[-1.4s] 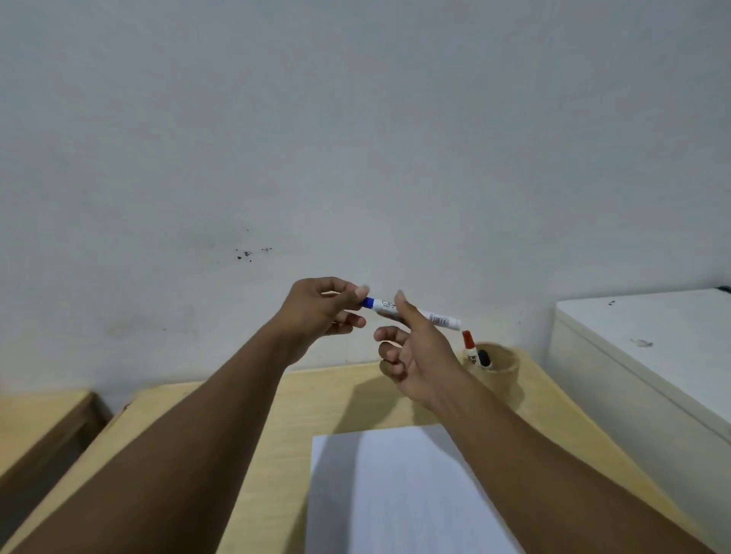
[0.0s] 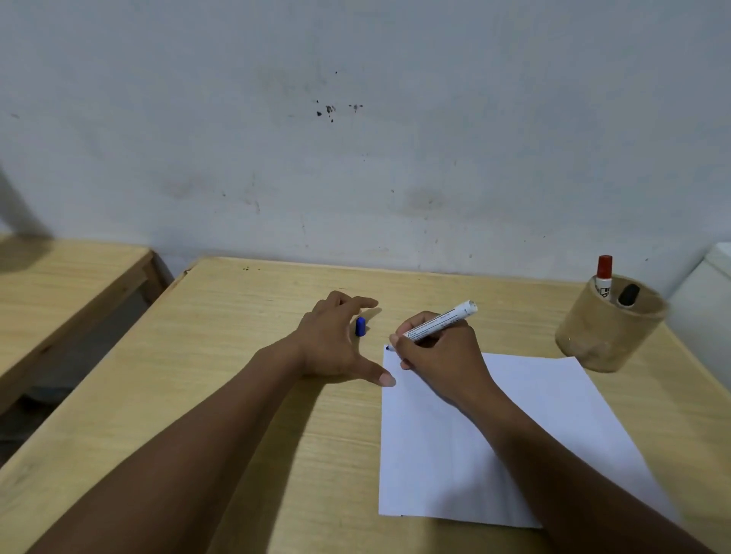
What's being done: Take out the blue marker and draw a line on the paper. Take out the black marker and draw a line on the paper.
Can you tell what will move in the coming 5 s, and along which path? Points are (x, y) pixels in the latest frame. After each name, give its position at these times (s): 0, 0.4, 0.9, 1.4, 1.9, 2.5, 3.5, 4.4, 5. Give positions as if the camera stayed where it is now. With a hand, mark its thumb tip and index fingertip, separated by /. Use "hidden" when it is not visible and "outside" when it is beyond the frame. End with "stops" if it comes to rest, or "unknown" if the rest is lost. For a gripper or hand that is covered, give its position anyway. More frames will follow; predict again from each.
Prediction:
blue marker with white barrel: (434, 326) (433, 327) (518, 269) (588, 237) (636, 221) hidden (633, 306) stops
black marker with white barrel: (625, 302) (625, 302) (625, 302) (625, 302) (625, 302) (625, 302) (521, 229) (459, 306) (440, 321)
blue marker cap: (361, 327) (361, 326) (368, 293) (494, 222) (556, 218) hidden (638, 297) stops
black marker cap: (628, 295) (628, 295) (628, 295) (628, 295) (628, 295) (628, 295) (467, 210) (367, 332) (368, 336)
left hand: (391, 382)/(378, 302) (390, 381)/(375, 302) (378, 280)/(376, 293) (497, 212)/(487, 230) (561, 206)/(543, 222) (656, 269)/(623, 246) (475, 192)/(460, 208) (373, 345)/(376, 347) (385, 352)/(382, 334)
right hand: (397, 338)/(400, 339) (393, 342)/(397, 344) (470, 266)/(474, 265) (553, 225)/(548, 236) (601, 200)/(577, 222) (696, 274)/(680, 284) (508, 205)/(488, 225) (430, 308)/(424, 316) (409, 329)/(408, 333)

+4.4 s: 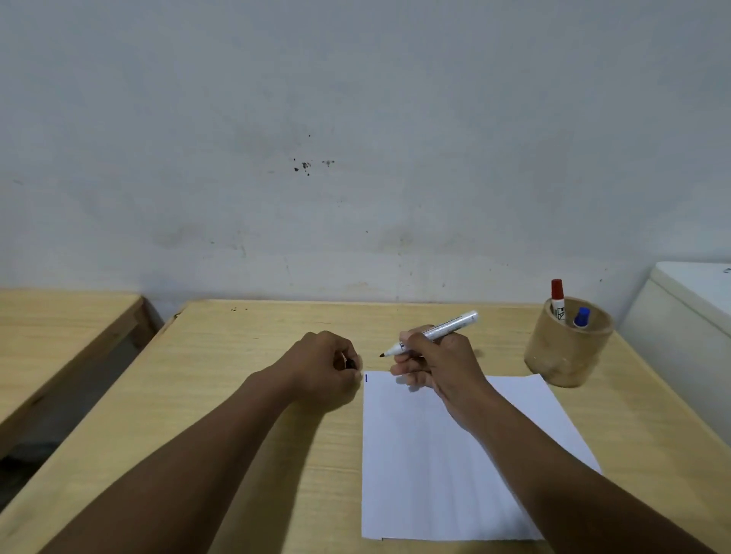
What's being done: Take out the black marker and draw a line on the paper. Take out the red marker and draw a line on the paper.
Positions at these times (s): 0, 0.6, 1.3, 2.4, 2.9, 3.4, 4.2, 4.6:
black marker with white barrel: (431, 334) (415, 348) (406, 356) (542, 268) (566, 261) (561, 315) stops
red marker with white barrel: (559, 308) (559, 308) (559, 308) (559, 308) (559, 308) (559, 308) (510, 221) (438, 273)
black marker cap: (348, 363) (350, 367) (352, 370) (478, 266) (518, 243) (560, 307) stops
red marker cap: (557, 289) (557, 289) (557, 289) (557, 289) (557, 289) (557, 289) (496, 201) (389, 263)
left hand: (354, 375)/(357, 377) (365, 381)/(363, 364) (372, 412)/(366, 360) (484, 259)/(481, 268) (525, 232)/(518, 245) (570, 257)/(569, 266) (499, 180)/(494, 193) (384, 257)/(384, 264)
right hand: (404, 337)/(399, 345) (387, 358)/(385, 361) (374, 368)/(377, 372) (504, 257)/(501, 264) (631, 239)/(614, 266) (636, 292)/(626, 297) (517, 214)/(474, 253) (419, 257)/(408, 270)

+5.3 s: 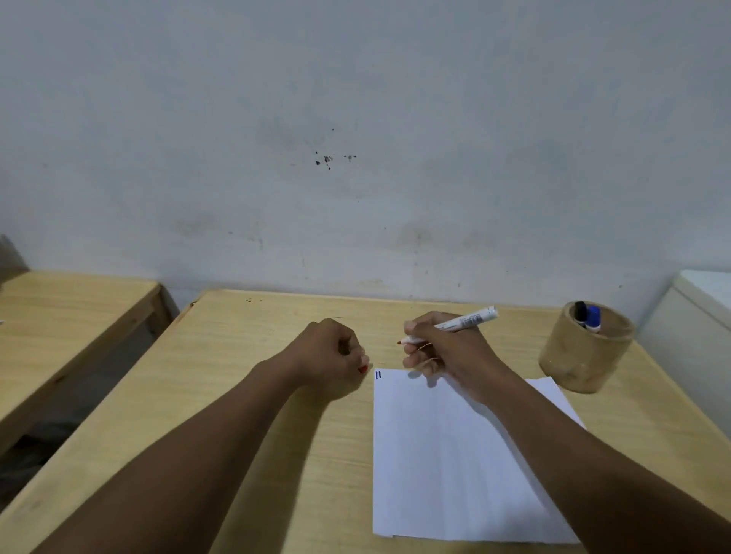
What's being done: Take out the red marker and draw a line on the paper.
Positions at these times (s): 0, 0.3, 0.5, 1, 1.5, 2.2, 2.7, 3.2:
red marker with white barrel: (450, 326) (441, 348) (438, 350) (429, 355) (430, 356) (528, 263) (595, 256) (577, 282)
red marker cap: (363, 368) (362, 367) (361, 366) (358, 364) (359, 363) (437, 256) (528, 249) (553, 248)
left hand: (362, 357)/(357, 366) (358, 364)/(356, 366) (363, 371)/(360, 368) (386, 402)/(368, 362) (385, 403)/(368, 362) (433, 249)/(437, 261) (526, 240)/(523, 253) (558, 236)/(542, 248)
right hand: (407, 327)/(407, 335) (400, 351)/(402, 358) (401, 354)/(401, 356) (389, 365)/(397, 366) (391, 372)/(398, 371) (505, 255)/(492, 260) (562, 242)/(554, 249) (677, 271)/(663, 283)

